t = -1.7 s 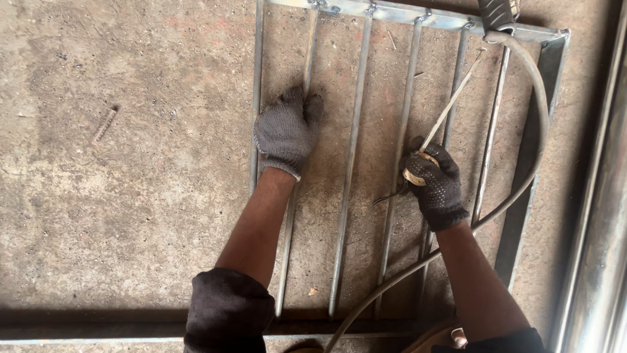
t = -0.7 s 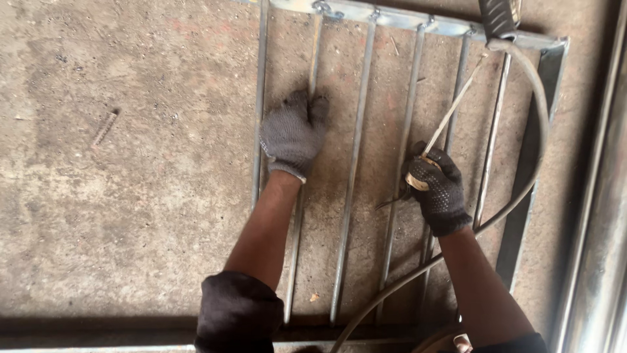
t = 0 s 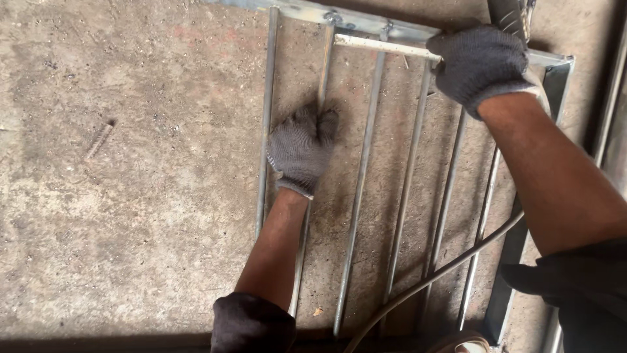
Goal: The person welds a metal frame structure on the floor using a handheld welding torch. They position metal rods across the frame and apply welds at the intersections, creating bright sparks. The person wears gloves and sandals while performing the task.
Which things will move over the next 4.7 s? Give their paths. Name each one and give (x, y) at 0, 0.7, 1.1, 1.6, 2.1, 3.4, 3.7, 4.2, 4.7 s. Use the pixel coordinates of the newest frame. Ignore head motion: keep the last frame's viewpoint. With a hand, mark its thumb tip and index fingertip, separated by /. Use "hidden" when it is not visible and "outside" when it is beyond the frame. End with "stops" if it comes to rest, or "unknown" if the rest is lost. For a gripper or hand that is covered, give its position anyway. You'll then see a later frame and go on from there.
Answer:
blue tape measure: (438, 59) (440, 62) (441, 66) (436, 65) (434, 63) (386, 53) stops
right hand: (440, 63)/(435, 51) (436, 70)/(428, 52) (436, 73)/(429, 50) (438, 70)/(431, 56) (437, 72)/(433, 50) (390, 60)/(385, 42) (390, 62)/(385, 42) (389, 60)/(384, 42) (394, 60)/(389, 43)

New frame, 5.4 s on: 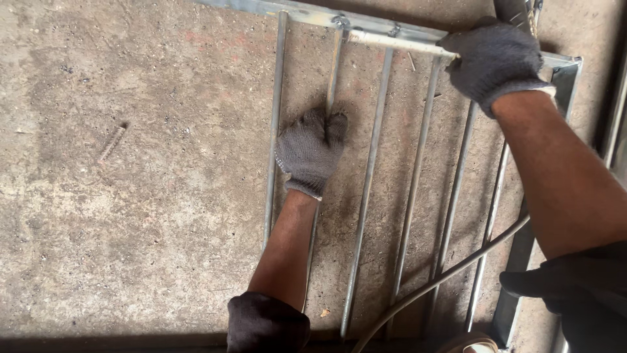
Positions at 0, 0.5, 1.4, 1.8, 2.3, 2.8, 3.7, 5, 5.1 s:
blue tape measure: (455, 58) (444, 58) (444, 147) stops
welding torch with cable: (514, 13) (514, 13) outside outside (520, 60) (452, 127) (421, 100) (416, 108) (415, 108)
right hand: (452, 64)/(443, 46) (444, 61)/(437, 48) (469, 39)/(496, 9) (492, 25)/outside (497, 115)/(540, 65) (447, 157)/(463, 132) (417, 132)/(428, 92) (413, 140)/(427, 110) (412, 140)/(426, 110)

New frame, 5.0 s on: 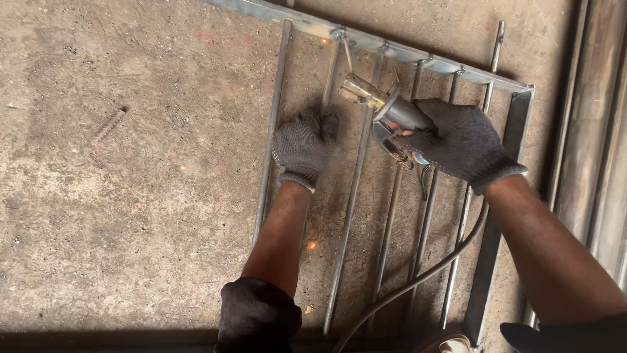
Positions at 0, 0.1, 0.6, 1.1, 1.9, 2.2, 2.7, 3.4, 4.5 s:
welding torch with cable: (404, 114) (403, 114) (401, 113) (400, 105) (423, 106) (468, 108) (481, 60) (455, 42) outside
right hand: (401, 141)/(413, 116) (400, 141)/(412, 116) (397, 130)/(408, 118) (393, 130)/(420, 120) (420, 132)/(425, 104) (459, 133)/(471, 110) (473, 82)/(486, 67) (443, 96)/(445, 105) (615, 211)/outside

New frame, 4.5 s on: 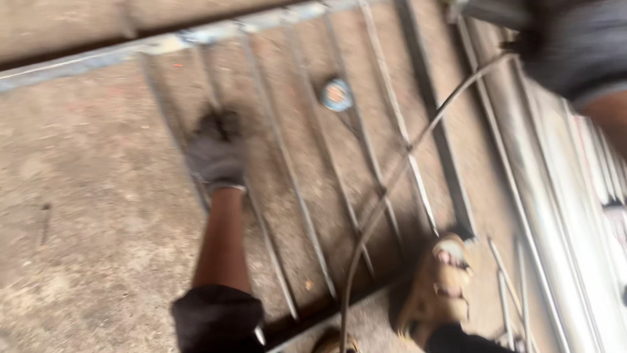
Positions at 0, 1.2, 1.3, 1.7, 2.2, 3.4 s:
welding torch with cable: (505, 12) (554, 330) (550, 329) (523, 336) (504, 344) hidden
thin metal rod: (243, 181) (246, 196) stops
left hand: (228, 109)/(214, 115) (412, 306)/(401, 296) outside/(438, 344) outside (299, 344)/(286, 332) (266, 323)/(253, 334)
right hand: (492, 56)/(509, 27) (492, 332)/(508, 296) (482, 333)/(504, 306) (482, 321)/(487, 310) (548, 243)/(576, 225) (314, 131)/(301, 92)

